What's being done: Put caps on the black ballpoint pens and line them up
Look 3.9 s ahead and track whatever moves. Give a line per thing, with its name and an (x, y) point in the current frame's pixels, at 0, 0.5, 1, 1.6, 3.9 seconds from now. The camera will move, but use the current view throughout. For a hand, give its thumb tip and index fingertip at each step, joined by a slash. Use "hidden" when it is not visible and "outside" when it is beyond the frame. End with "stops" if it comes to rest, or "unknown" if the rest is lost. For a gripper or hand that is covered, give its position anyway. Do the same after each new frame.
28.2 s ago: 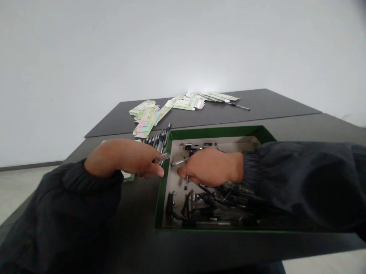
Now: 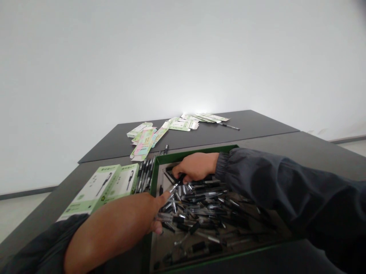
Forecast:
green cardboard box of pens: (216, 205) (216, 205) (216, 205) (218, 204) (273, 144)
bunch of clear pen caps: hidden hidden (156, 207) (148, 202) (155, 213)
right hand: (185, 183)/(181, 180) (195, 173)/(196, 170) (226, 156)/(222, 151) (245, 156)/(245, 153) (317, 126)/(319, 130)

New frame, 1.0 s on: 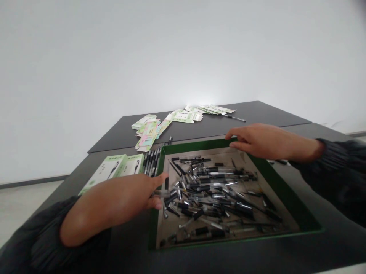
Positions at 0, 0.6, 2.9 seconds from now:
green cardboard box of pens: (224, 193) (222, 192) (282, 134)
bunch of clear pen caps: (161, 193) (153, 188) (160, 199)
left hand: (158, 199)/(167, 174) (157, 194)/(161, 165) (152, 207)/(163, 192)
right hand: (231, 145)/(228, 141) (251, 146)/(252, 143) (335, 115)/(335, 119)

